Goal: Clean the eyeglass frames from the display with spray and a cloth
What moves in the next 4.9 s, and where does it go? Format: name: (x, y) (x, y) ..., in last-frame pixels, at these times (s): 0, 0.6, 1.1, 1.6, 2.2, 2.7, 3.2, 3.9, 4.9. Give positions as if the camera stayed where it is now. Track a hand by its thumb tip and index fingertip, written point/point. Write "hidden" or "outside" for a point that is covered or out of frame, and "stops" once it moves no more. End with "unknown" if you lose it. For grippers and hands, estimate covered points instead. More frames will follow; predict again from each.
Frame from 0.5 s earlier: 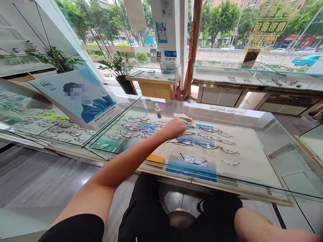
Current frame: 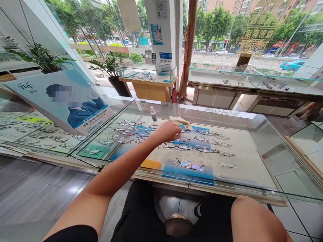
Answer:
dark thin-rimmed eyeglasses: (184, 132) (183, 132) (183, 131) (188, 123) (188, 122) (187, 121) (191, 123) (184, 118) (189, 121)
left hand: (180, 134)/(177, 135) (179, 129)/(180, 130) (179, 130)/(178, 131) (189, 122)/(188, 125) (188, 121)/(187, 124) (188, 121)/(185, 124) (191, 125)/(189, 127) (185, 117)/(183, 119) (190, 123)/(188, 124)

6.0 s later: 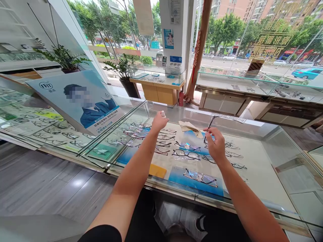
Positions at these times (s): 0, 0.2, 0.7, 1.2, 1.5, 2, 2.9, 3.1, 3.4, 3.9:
dark thin-rimmed eyeglasses: (209, 129) (210, 129) (212, 127) (205, 132) (203, 132) (205, 132) (212, 127) stops
small spray bottle: (163, 116) (164, 117) (186, 122) (190, 128) (191, 129) (191, 128) (174, 111) (169, 111) (168, 115) (168, 117)
left hand: (169, 119)/(165, 113) (169, 120)/(166, 117) (184, 111)/(190, 122) (192, 119)/(192, 131) (193, 121)/(192, 132) (194, 120)/(193, 132) (177, 116)/(176, 113) (171, 116)/(171, 113) (170, 120)/(169, 116) (169, 123)/(168, 120)
right hand: (207, 133)/(203, 132) (208, 133)/(203, 132) (210, 130)/(206, 132) (203, 133)/(199, 137) (202, 134)/(197, 138) (203, 133)/(198, 137) (210, 128)/(205, 131) stops

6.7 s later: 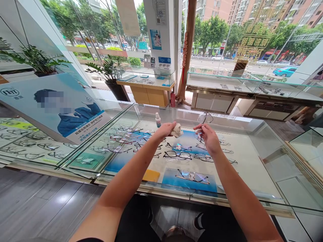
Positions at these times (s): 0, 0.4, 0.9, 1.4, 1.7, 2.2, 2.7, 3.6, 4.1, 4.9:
dark thin-rimmed eyeglasses: (203, 126) (202, 126) (203, 127) (206, 127) (210, 124) (211, 125) (197, 129) (192, 133) (190, 134) (189, 136)
beige cleaning cloth: (177, 130) (177, 133) (187, 137) (190, 136) (191, 135) (187, 132) (187, 126) (186, 129) (191, 126) (191, 130)
left hand: (176, 122)/(177, 129) (179, 128)/(176, 129) (187, 135)/(182, 131) (185, 137)/(184, 129) (184, 137)/(188, 133) (181, 121)/(184, 120) (184, 122)/(182, 124) (190, 126)/(187, 125) (190, 128)/(188, 129) (188, 125)/(188, 132)
right hand: (201, 126)/(198, 128) (201, 126)/(197, 129) (203, 125)/(198, 129) (206, 124)/(201, 127) (211, 123)/(206, 124) (211, 122)/(207, 124) (196, 130)/(191, 135) (189, 134)/(185, 140) (188, 135)/(184, 142) (188, 136)/(185, 143)

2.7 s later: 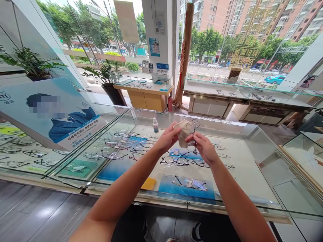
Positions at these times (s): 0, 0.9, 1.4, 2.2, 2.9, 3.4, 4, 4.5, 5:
dark thin-rimmed eyeglasses: (194, 134) (189, 139) stops
left hand: (182, 128)/(179, 129) (187, 131)/(185, 130) (188, 133)/(186, 134) (186, 131)/(186, 137) (184, 129)/(186, 137) (186, 131)/(185, 136) (186, 132)/(185, 137) (187, 133)/(185, 136) (188, 136)/(187, 135)
right hand: (193, 136)/(188, 140) (187, 140)/(183, 145) (186, 141)/(182, 147) (185, 142)/(183, 148) (187, 141)/(184, 147) stops

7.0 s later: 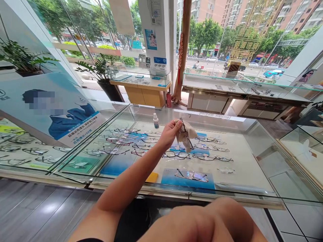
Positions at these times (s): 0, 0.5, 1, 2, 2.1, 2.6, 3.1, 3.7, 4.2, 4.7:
dark thin-rimmed eyeglasses: (186, 134) (186, 134) (186, 133) (187, 134) (186, 135) (186, 136) (200, 128) (196, 129) stops
beige cleaning cloth: (186, 134) (185, 135) (185, 133) (187, 128) (187, 130) (187, 131) (187, 134) (190, 142) stops
left hand: (182, 121)/(182, 126) (182, 121)/(182, 126) (181, 121)/(182, 125) (189, 128)/(186, 129) (185, 124)/(184, 131) (186, 125)/(184, 131) (181, 120)/(188, 127) (193, 132)/(196, 139) (194, 131)/(193, 139) (196, 136)/(194, 137)

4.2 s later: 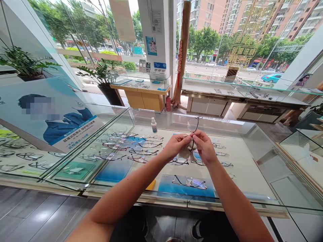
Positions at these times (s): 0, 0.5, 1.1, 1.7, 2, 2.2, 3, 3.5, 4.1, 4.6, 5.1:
dark thin-rimmed eyeglasses: (193, 134) (194, 135) (194, 133) (194, 134) (198, 133) (194, 133) (196, 133) (196, 134) (206, 131) (206, 130) (205, 128)
beige cleaning cloth: (186, 149) (187, 148) (185, 149) (185, 145) (188, 149) (186, 146) (188, 148) (185, 149) (186, 144) (182, 130) (193, 137)
left hand: (192, 137)/(192, 144) (194, 142)/(193, 143) (192, 136)/(191, 142) (190, 134)/(190, 140) (194, 143)/(195, 142) (193, 137)/(192, 140) (193, 139)/(192, 143) (191, 135)/(191, 140) (183, 127)/(186, 134) (177, 123)/(179, 122) (196, 141)/(196, 141)
right hand: (194, 136)/(193, 138) (194, 136)/(193, 137) (192, 135)/(191, 136) (193, 135)/(191, 136) (197, 133)/(196, 133) (193, 135)/(193, 134) (197, 133)/(195, 133) (195, 134)/(195, 134) (209, 127)/(208, 128) (208, 127)/(206, 128) (201, 130)/(201, 132)

